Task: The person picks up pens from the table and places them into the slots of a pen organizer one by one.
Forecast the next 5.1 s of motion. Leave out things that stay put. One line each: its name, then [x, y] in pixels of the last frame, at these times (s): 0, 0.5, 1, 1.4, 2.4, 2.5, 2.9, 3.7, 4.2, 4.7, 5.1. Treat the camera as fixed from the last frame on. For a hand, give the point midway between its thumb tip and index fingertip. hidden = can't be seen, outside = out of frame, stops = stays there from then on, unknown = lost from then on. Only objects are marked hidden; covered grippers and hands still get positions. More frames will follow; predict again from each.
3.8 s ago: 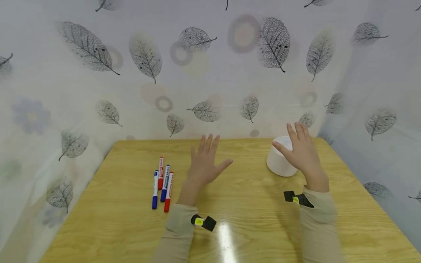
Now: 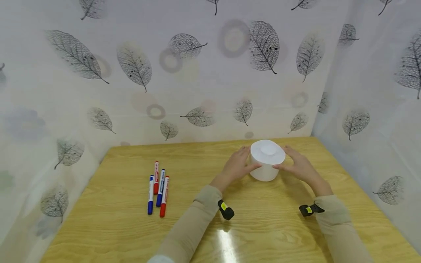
white round pen organizer: [266, 160] [260, 162] [251, 163] [245, 163] [227, 166] [225, 167] [220, 168] [215, 168] stops
left hand: [257, 155] [250, 157] [239, 160] [233, 161] [216, 164] [215, 164] [209, 165] [203, 166] [190, 168] [172, 180] [166, 183]
right hand: [277, 158] [270, 159] [260, 161] [253, 161] [236, 164] [234, 164] [228, 166] [225, 164] stops

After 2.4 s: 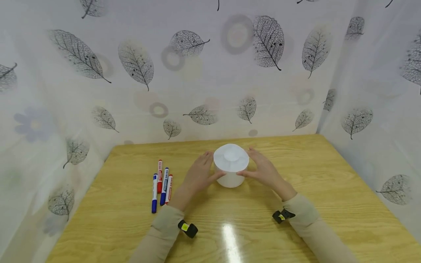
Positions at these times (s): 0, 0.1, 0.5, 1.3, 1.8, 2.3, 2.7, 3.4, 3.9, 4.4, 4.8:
white round pen organizer: [231, 165] [229, 166] [224, 167] [219, 167] stops
red and white marker: [169, 191] [169, 191] [169, 191] [169, 191] [169, 191] [169, 191] [169, 191] [171, 196] [171, 202] [177, 190] [184, 180]
left hand: [219, 163] [218, 163] [213, 164] [206, 165] [193, 167] [175, 179] [170, 182] [172, 187] [175, 188] [181, 180] [184, 172]
right hand: [240, 163] [238, 163] [232, 165] [229, 163] stops

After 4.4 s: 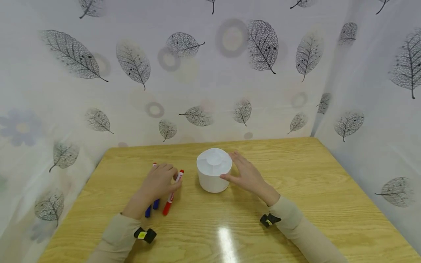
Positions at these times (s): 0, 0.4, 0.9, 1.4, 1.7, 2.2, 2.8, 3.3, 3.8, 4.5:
red and white marker: [174, 193] [180, 183] [183, 167] [181, 160] [185, 159] [193, 162] [210, 171] stops
left hand: [177, 182] [180, 174] [175, 160] [173, 155] [178, 157] [184, 158] [179, 160] [162, 168] [148, 178] [145, 188]

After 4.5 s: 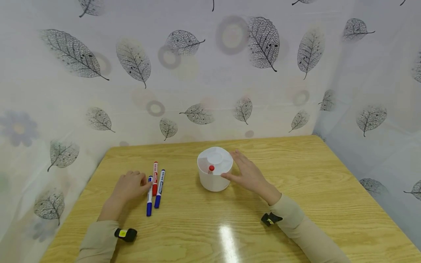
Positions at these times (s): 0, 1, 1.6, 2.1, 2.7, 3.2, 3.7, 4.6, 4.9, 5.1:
blue and white marker: [149, 196] [147, 193] [152, 183] [163, 170] [178, 155] [187, 143] [195, 145] [200, 153] stops
left hand: [147, 186] [150, 182] [157, 172] [167, 160] [178, 147] [185, 139] [190, 142] [184, 151] [173, 156] [167, 158]

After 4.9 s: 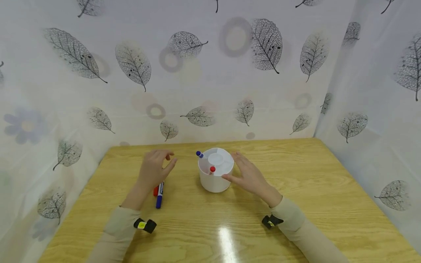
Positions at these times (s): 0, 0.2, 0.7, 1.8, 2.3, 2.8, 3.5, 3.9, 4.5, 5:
red and white marker: [156, 191] [156, 191] [156, 191] [156, 179] [157, 177] [164, 172] [177, 163] [185, 157] [200, 151] [214, 147]
left hand: [174, 158] [167, 159] [158, 162] [157, 171] [160, 168] [166, 163] [174, 155] [181, 150] [191, 143] [204, 143]

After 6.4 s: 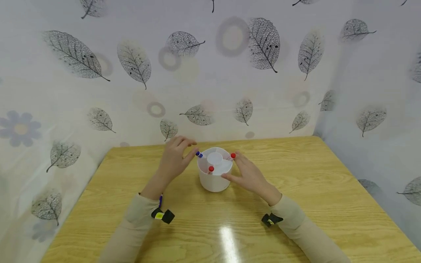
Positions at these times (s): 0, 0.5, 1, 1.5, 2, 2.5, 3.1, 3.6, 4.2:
blue and white marker: [161, 200] [161, 200] [161, 200] [161, 200] [159, 187] [158, 188] [160, 186] [168, 182] [181, 173]
left hand: [196, 147] [178, 156] [167, 166] [161, 176] [162, 180] [163, 179] [166, 176] [174, 172] [183, 163]

